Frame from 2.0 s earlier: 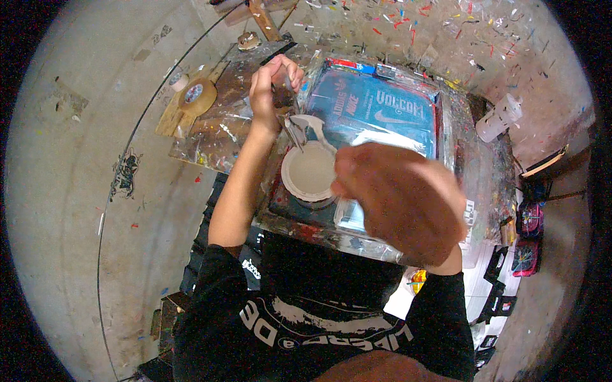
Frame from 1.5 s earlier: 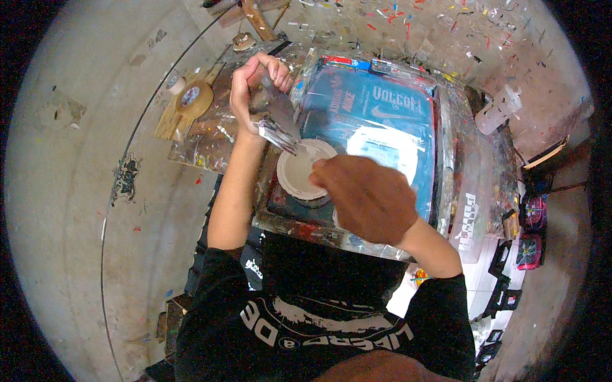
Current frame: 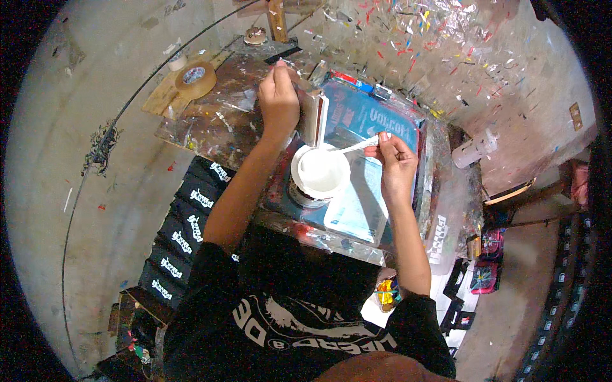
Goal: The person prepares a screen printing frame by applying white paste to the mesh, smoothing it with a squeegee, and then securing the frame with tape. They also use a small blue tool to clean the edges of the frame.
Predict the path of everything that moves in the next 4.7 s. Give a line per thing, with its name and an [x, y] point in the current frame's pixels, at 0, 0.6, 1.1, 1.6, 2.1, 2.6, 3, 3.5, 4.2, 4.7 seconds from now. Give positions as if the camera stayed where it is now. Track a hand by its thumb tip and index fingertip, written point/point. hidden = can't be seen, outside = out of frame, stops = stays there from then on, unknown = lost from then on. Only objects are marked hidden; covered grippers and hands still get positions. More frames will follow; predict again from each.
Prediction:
wooden squeegee with red blade: [312, 115] [325, 113] [321, 107] [318, 113] [267, 108] [205, 160] [194, 159] [239, 125] [300, 152] [385, 230]
tub of white paste: [318, 176] [318, 176] [318, 176] [318, 176] [318, 176] [324, 165] [441, 101] [454, 114] [450, 120] [450, 120]
paste-coated spoon: [344, 150] [344, 143] [362, 115] [346, 145] [331, 162] [323, 154] [448, 96] [459, 117] hidden hidden
left hand: [278, 63]/[296, 79] [292, 65]/[304, 80] [291, 61]/[304, 73] [288, 62]/[300, 74] [243, 63]/[255, 74] [177, 141]/[189, 133] [196, 156]/[191, 123] [222, 151]/[215, 124] [296, 168]/[301, 146] [386, 239]/[382, 212]
right hand: [384, 135]/[375, 138] [390, 124]/[381, 127] [419, 99]/[407, 103] [393, 124]/[383, 130] [350, 152]/[347, 138] [311, 203]/[335, 143] [424, 113]/[452, 100] [436, 109]/[458, 120] [400, 295]/[399, 295] [403, 284]/[400, 286]

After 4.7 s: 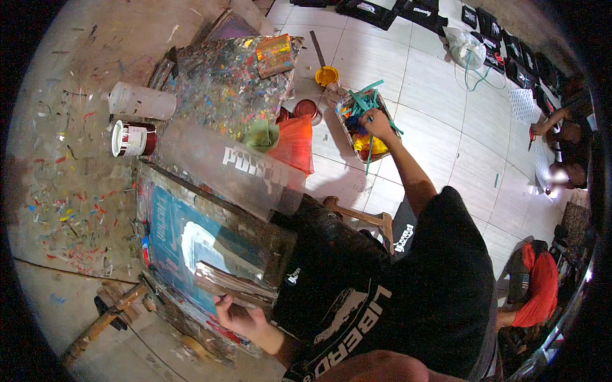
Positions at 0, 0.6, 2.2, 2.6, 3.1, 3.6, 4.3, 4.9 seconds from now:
wooden squeegee with red blade: [235, 289] [242, 289] [232, 311] [230, 316] [217, 317] [235, 304] [235, 307] [238, 311]
small blue cloth: [358, 112] [320, 126] [224, 318] [241, 319] [245, 311] [228, 300] [223, 305] [208, 301]
left hand: [237, 307]/[220, 295] [231, 302]/[222, 279] [219, 319]/[219, 305] [217, 324]/[217, 311] [214, 334]/[211, 315] [227, 312]/[226, 293] [224, 321]/[224, 294] [223, 322]/[222, 302]
right hand: [360, 117]/[364, 119] [337, 123]/[323, 112] [231, 312]/[218, 323] [250, 312]/[236, 325] [240, 308]/[233, 306] [227, 303]/[219, 304] [229, 302]/[220, 304] [215, 301]/[198, 301]

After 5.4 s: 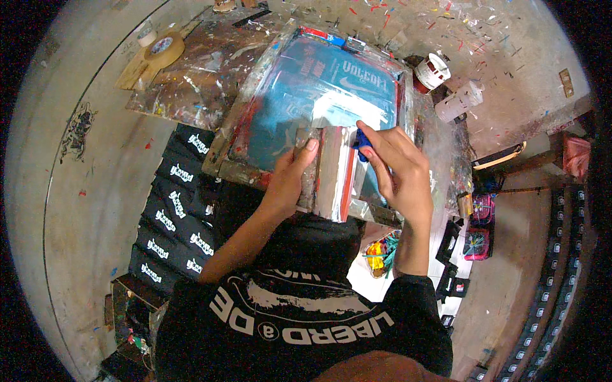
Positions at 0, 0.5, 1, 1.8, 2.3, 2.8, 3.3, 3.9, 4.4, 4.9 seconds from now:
wooden squeegee with red blade: [327, 172] [323, 170] [315, 164] [311, 157] [311, 172] [293, 166] [271, 181] [262, 146] [246, 149] [243, 152]
small blue cloth: [362, 144] [355, 140] [343, 181] [334, 189] [336, 130] [303, 169] [270, 131] [247, 165] [242, 186] [244, 200]
left hand: [313, 142]/[327, 147] [306, 138]/[324, 143] [299, 135]/[315, 141] [293, 129]/[309, 131] [291, 133]/[311, 139] [274, 127]/[300, 135] [269, 123]/[297, 144] [250, 119]/[282, 134] [238, 119]/[271, 132] [231, 117]/[265, 130]
right hand: [366, 153]/[363, 125] [358, 155]/[350, 133] [347, 192]/[338, 173] [344, 191]/[333, 177] [345, 156]/[335, 137] [323, 194]/[310, 167] [293, 143]/[298, 118] [270, 171]/[276, 141] [259, 196]/[258, 165] [262, 207]/[260, 184]

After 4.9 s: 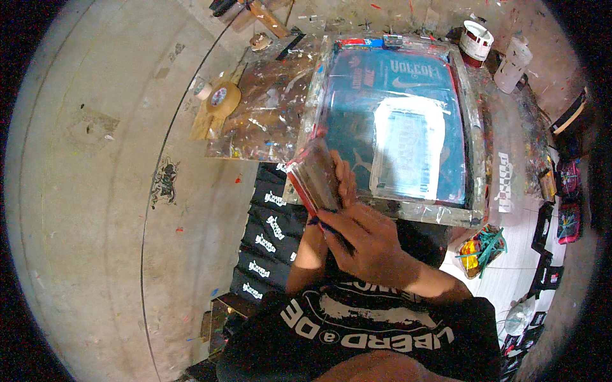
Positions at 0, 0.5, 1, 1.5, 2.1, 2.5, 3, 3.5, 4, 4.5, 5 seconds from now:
wooden squeegee with red blade: [315, 179] [312, 181] [336, 169] [326, 165] [348, 156] [542, 154] [534, 137] [540, 143] stops
small blue cloth: [322, 222] [337, 222] [389, 140] [375, 153] [398, 212] [488, 255] [478, 234] hidden hidden hidden hidden
paste-covered masking tape: [408, 148] [408, 148] [408, 148] [408, 148] [408, 148] [408, 148] [408, 148] [408, 148] [408, 148] [356, 130] [389, 127]
left hand: [294, 152]/[326, 156] [285, 153]/[318, 162] [310, 143]/[322, 152] [297, 146]/[318, 155] [316, 135]/[330, 142] [532, 119]/[518, 115] [535, 122]/[522, 117] [544, 104]/[539, 73] [326, 73]/[308, 64] [331, 74]/[316, 71] [327, 76]/[311, 71]
right hand: [327, 230]/[320, 212] [334, 218]/[330, 205] [374, 155]/[374, 139] [368, 184]/[350, 158] [403, 219]/[398, 205] [494, 255]/[499, 251] [442, 296]/[441, 297] [556, 204]/[560, 196] [362, 96]/[373, 89] [377, 107]/[391, 100] [416, 127]/[425, 119]

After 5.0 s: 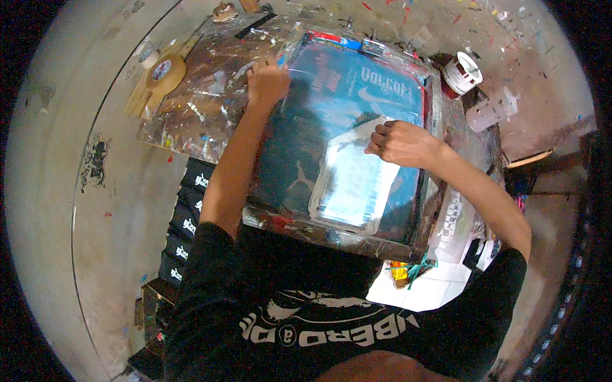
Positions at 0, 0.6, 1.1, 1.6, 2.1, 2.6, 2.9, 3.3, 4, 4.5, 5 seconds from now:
paste-covered masking tape: [354, 177] [360, 185] [385, 211] [411, 244] [417, 275] [428, 326] [412, 340] [440, 291] [426, 259] hidden hidden
left hand: [286, 68]/[270, 59] [286, 67]/[265, 50] [292, 63]/[261, 37] [287, 63]/[258, 34] [285, 62]/[260, 34] [286, 62]/[261, 37] [273, 58]/[246, 34] [268, 57]/[243, 33] [258, 58]/[240, 38] [278, 72]/[269, 53] [296, 79]/[288, 62]
right hand: [374, 151]/[384, 144] [406, 203]/[404, 195] [423, 277]/[422, 263] [459, 313]/[460, 306] [468, 348]/[473, 346] outside [465, 357]/[461, 360] [462, 302]/[463, 294] [411, 266]/[413, 263] [474, 272]/[478, 271] [380, 30]/[387, 26]

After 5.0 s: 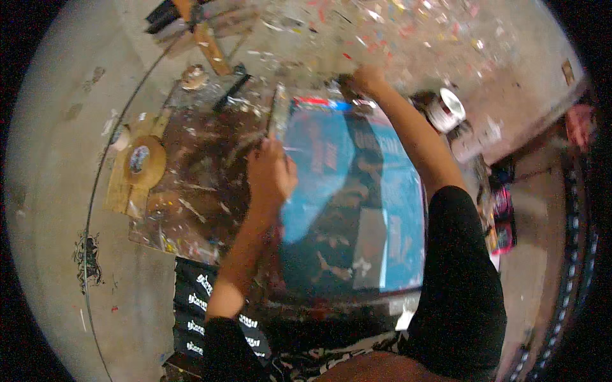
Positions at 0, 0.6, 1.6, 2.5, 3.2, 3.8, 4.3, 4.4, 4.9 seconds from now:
screen printing frame with blue mesh: [349, 201] [349, 201] [349, 201] [349, 201] [336, 197] [326, 161] [312, 184] [314, 183] [308, 187]
small metal clamp: [361, 100] [372, 101] [357, 104] [388, 102] [431, 135] [461, 164] stops
left hand: [293, 157]/[281, 137] [296, 162]/[282, 140] [283, 163]/[273, 141] [276, 162]/[260, 140] [239, 118]/[217, 109] [333, 54]/[329, 30] [341, 114]/[342, 97] [340, 112]/[344, 94] [372, 124]/[356, 100]
right hand: [362, 78]/[369, 72] [367, 86]/[371, 89] [348, 86]/[362, 91] [385, 80]/[387, 87] [436, 114]/[449, 96] [434, 250]/[448, 239] [410, 264]/[426, 254] [412, 260]/[426, 251] [413, 255]/[425, 246]

